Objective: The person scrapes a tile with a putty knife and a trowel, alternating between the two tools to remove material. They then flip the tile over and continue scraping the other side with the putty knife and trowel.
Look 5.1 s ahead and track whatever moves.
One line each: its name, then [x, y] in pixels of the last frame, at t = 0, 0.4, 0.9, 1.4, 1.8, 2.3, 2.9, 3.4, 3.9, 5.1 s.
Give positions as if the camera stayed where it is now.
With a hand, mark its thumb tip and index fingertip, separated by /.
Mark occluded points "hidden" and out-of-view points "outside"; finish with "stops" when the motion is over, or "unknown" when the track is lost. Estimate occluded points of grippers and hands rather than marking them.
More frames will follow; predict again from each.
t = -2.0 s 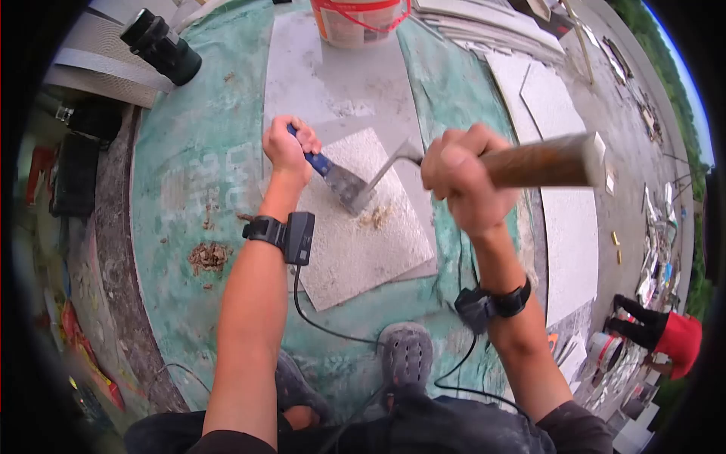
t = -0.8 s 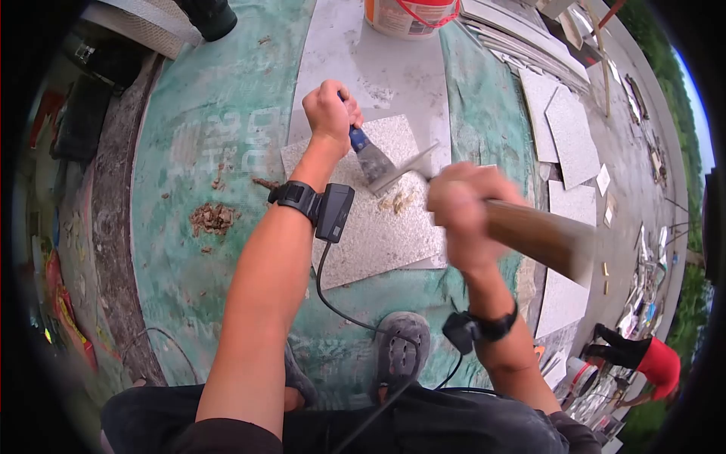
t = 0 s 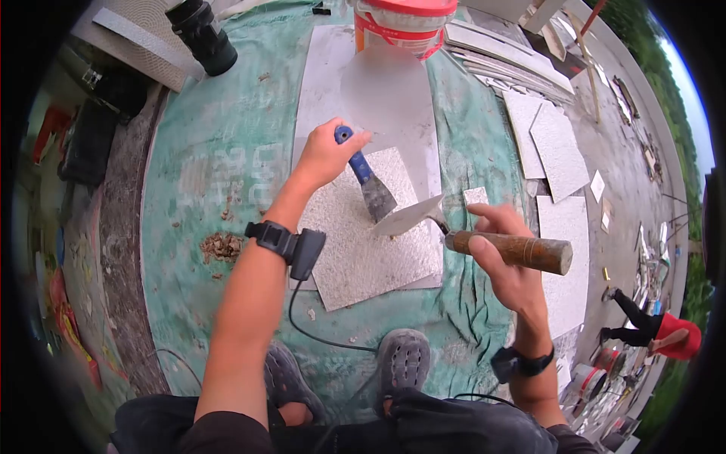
blue-handled putty knife: [368, 180] [321, 145] [323, 181] [394, 166] [397, 196] [405, 189] [403, 191] [386, 218] [383, 217] [391, 237]
wooden-handled steel trowel: [429, 211] [500, 220] [521, 195] [429, 258] [426, 266] [431, 260] [427, 267] [465, 230] [490, 218] [511, 212]
left hand: [358, 127]/[344, 141] [276, 129]/[280, 138] [317, 207]/[345, 210] [368, 228]/[368, 236] [377, 248]/[380, 239] [384, 246]/[384, 232] [383, 248]/[379, 243] [380, 244]/[375, 229] [366, 239]/[366, 217] [379, 246]/[390, 254]
right hand: [476, 241]/[480, 215] [548, 287]/[531, 252] [521, 274]/[527, 247] [471, 283]/[482, 272] [461, 267]/[480, 269] [470, 256]/[486, 259] [478, 264]/[495, 270] [500, 243]/[511, 252] [516, 237]/[526, 248] [535, 228]/[541, 238]

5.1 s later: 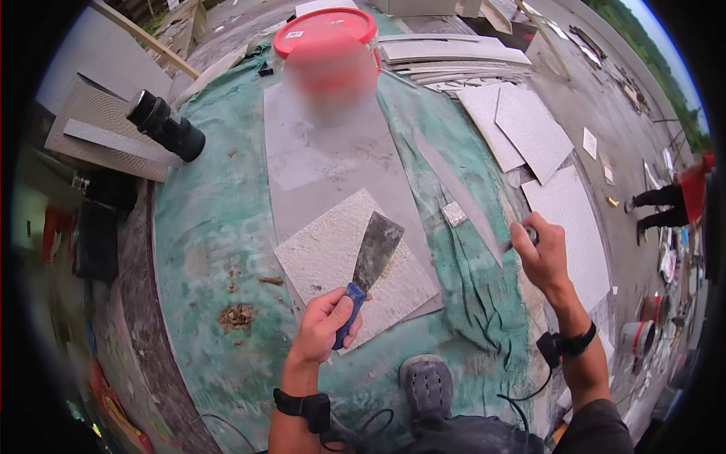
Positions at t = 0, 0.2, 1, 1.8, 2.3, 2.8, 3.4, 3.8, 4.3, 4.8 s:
blue-handled putty knife: [361, 284] [381, 247] [353, 302] [367, 326] [379, 274] [355, 310] [368, 297] [393, 241] [376, 295] [397, 275]
wooden-handled steel trowel: [479, 222] [425, 306] [453, 347] [460, 296] [448, 323] [463, 305] [496, 259] [435, 297] [466, 255] [468, 230]
left hand: [348, 297]/[367, 298] [356, 298]/[366, 300] [346, 307]/[333, 307] [363, 320]/[356, 317] [342, 290]/[332, 296] [352, 303]/[342, 305] [349, 303]/[344, 298] [395, 308]/[396, 310] [394, 311]/[391, 308] [397, 298]/[378, 272]
right hand: [507, 231]/[520, 238] [476, 286]/[495, 284] [496, 304]/[509, 297] [500, 277]/[511, 272] [497, 301]/[519, 296] [503, 295]/[528, 291] [519, 260]/[527, 267] [483, 290]/[497, 290] [495, 265]/[506, 270] [490, 278]/[502, 267]

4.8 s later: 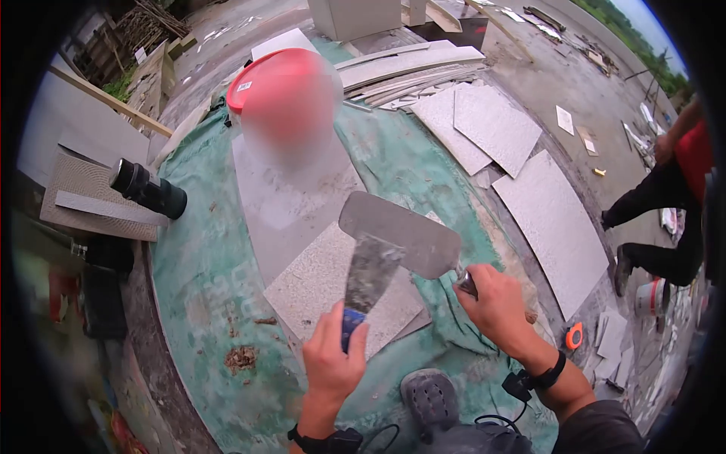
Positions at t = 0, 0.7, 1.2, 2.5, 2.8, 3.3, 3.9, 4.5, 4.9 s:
blue-handled putty knife: [358, 304] [410, 298] [399, 284] [309, 299] [387, 328] [377, 318] [340, 316] [296, 318] [299, 325]
wooden-handled steel trowel: [429, 247] [421, 254] [401, 236] [460, 246] [461, 234] [458, 268] [461, 258] [457, 276] [439, 286]
left hand: [362, 325]/[341, 304] [420, 319]/[408, 311] [412, 298]/[411, 293] [315, 320]/[318, 300] [385, 352]/[381, 326] [368, 343]/[384, 322] [345, 339]/[338, 312] [301, 334]/[286, 311] [301, 342]/[289, 318]
right hand: [460, 289]/[469, 277] [430, 314]/[443, 298] [422, 302]/[433, 283] [479, 274]/[467, 286] [469, 261]/[461, 284] [453, 297]/[458, 326] [462, 283]/[458, 307] [471, 321]/[480, 303] [468, 300]/[473, 286]

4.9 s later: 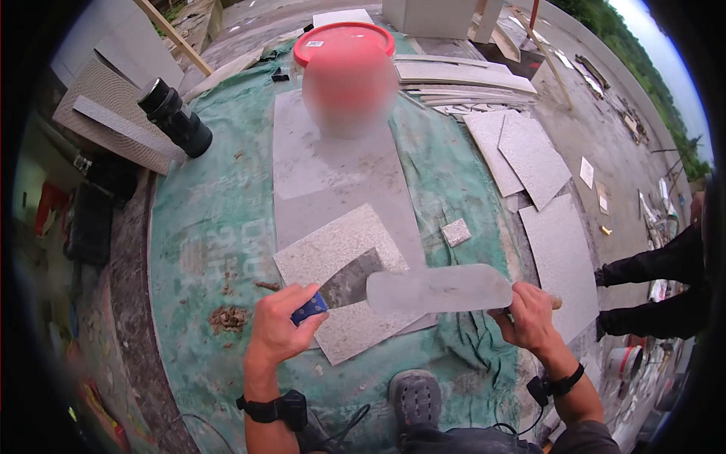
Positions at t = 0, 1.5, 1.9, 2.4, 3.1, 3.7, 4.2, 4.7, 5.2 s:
blue-handled putty knife: [326, 297] [363, 307] [360, 260] [354, 319] [365, 258] [360, 325] [369, 314] [374, 297] [385, 266]
wooden-handled steel trowel: [471, 288] [452, 265] [439, 305] [446, 293] [433, 301] [438, 301] [508, 255] [511, 236] [437, 311]
left hand: [323, 316]/[317, 288] [346, 313]/[382, 311] [339, 306]/[368, 300] [339, 302]/[378, 307] [343, 304]/[380, 309] [345, 306]/[381, 314] [342, 316]/[387, 329] [366, 312]/[379, 309] [376, 309]/[370, 293]
right hand: [493, 308]/[503, 296] [458, 303]/[466, 291] [465, 324]/[470, 308] [469, 314]/[476, 300] [464, 318]/[469, 305] [464, 323]/[469, 307] [488, 275]/[497, 260] [498, 299]/[510, 277] [471, 332]/[475, 312]

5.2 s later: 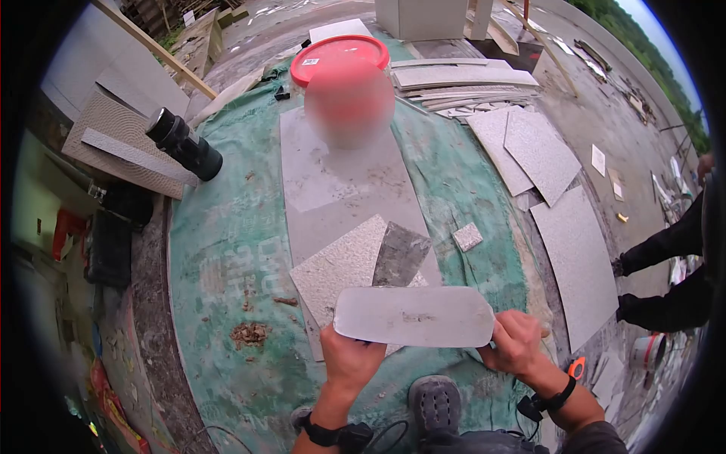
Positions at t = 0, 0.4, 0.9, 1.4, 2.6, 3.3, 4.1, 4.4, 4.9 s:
blue-handled putty knife: [391, 278] [383, 303] [390, 266] [389, 301] [412, 314] [380, 296] [384, 299] [367, 301] [293, 278]
wooden-handled steel trowel: [447, 318] [493, 240] [451, 308] [461, 257] [479, 262] [480, 302] [515, 272] [507, 239] [490, 169]
left hand: [385, 320]/[378, 305] [387, 318]/[376, 310] [388, 321]/[386, 316] [395, 319]/[392, 321] [418, 327]/[419, 335] [393, 315]/[387, 313] [386, 316]/[374, 296] [368, 324]/[363, 316] [273, 283]/[269, 263]
right hand: [482, 337]/[484, 317] [498, 291]/[507, 282] [475, 321]/[480, 307] [499, 312]/[485, 320] [489, 324]/[500, 317] [497, 323]/[506, 313] [515, 310]/[529, 291] [502, 322]/[506, 288] [568, 289]/[557, 223]

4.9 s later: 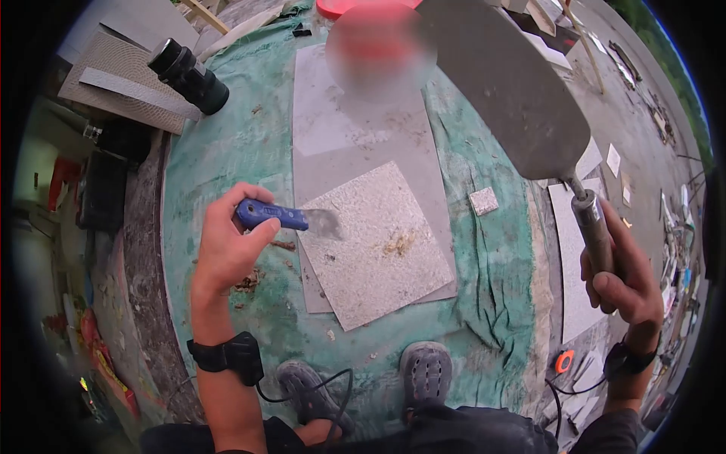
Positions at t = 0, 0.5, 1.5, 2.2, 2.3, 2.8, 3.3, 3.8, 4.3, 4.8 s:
blue-handled putty knife: [297, 219] [322, 199] [335, 182] stops
wooden-handled steel trowel: [539, 131] [568, 125] [363, 140] [352, 173] [355, 162] [356, 175] [360, 164] [370, 147] [362, 163] [357, 172]
left hand: [274, 223]/[272, 199] [278, 147]/[284, 146] [317, 122]/[315, 139] stops

